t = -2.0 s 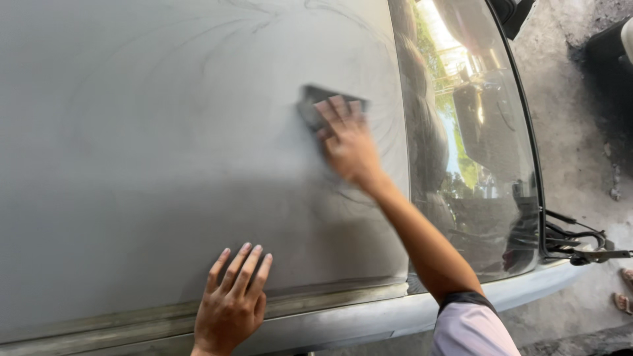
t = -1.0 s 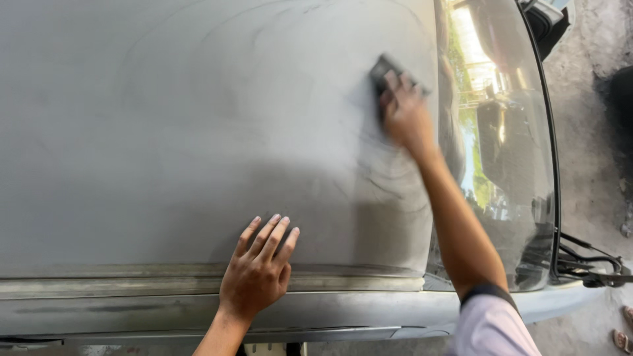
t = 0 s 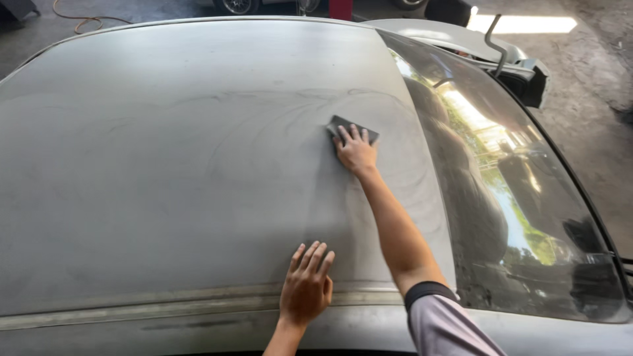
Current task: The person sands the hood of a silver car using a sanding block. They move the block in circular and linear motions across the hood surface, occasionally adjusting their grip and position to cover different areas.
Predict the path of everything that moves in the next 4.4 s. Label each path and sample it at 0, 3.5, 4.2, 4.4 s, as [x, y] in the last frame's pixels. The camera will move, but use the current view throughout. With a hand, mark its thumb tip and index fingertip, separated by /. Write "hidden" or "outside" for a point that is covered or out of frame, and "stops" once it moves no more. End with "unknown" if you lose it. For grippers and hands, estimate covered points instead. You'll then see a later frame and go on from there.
black sanding pad: [352, 133] [289, 106] [265, 124] [296, 179]
left hand: [324, 271]/[330, 250] [305, 113]/[303, 98] [291, 135]/[293, 121] [311, 202]/[323, 184]
right hand: [328, 139]/[336, 124] [377, 271]/[384, 240] stops

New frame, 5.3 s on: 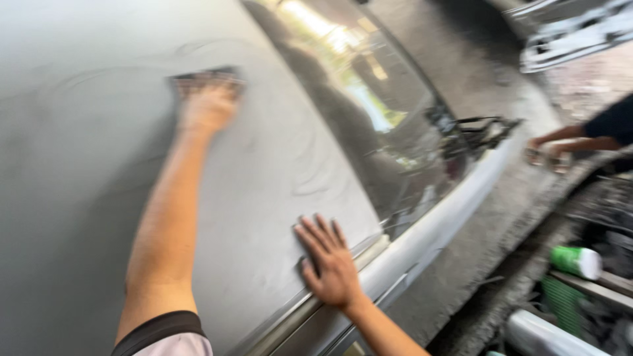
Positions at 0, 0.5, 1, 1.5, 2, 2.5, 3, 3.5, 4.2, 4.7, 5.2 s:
black sanding pad: [208, 84] [189, 215] [12, 177] [99, 110] [260, 153] [154, 196] outside [208, 108] [180, 102] [221, 209] outside
left hand: [245, 81]/[236, 62] [227, 240]/[230, 203] [76, 192]/[56, 152] [146, 100]/[123, 78] [287, 174]/[289, 149] [197, 212]/[194, 185] [63, 133]/[37, 109] [243, 113]/[228, 91] [217, 104]/[201, 83] [241, 238]/[249, 209] [68, 252]/[46, 218]

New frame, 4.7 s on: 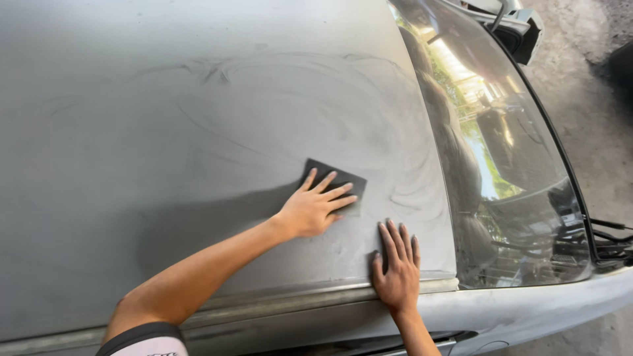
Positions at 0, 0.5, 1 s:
black sanding pad: [333, 187] [203, 146] [159, 95]
left hand: [339, 217]/[353, 197] [232, 168]/[231, 140] [194, 81]/[180, 69]

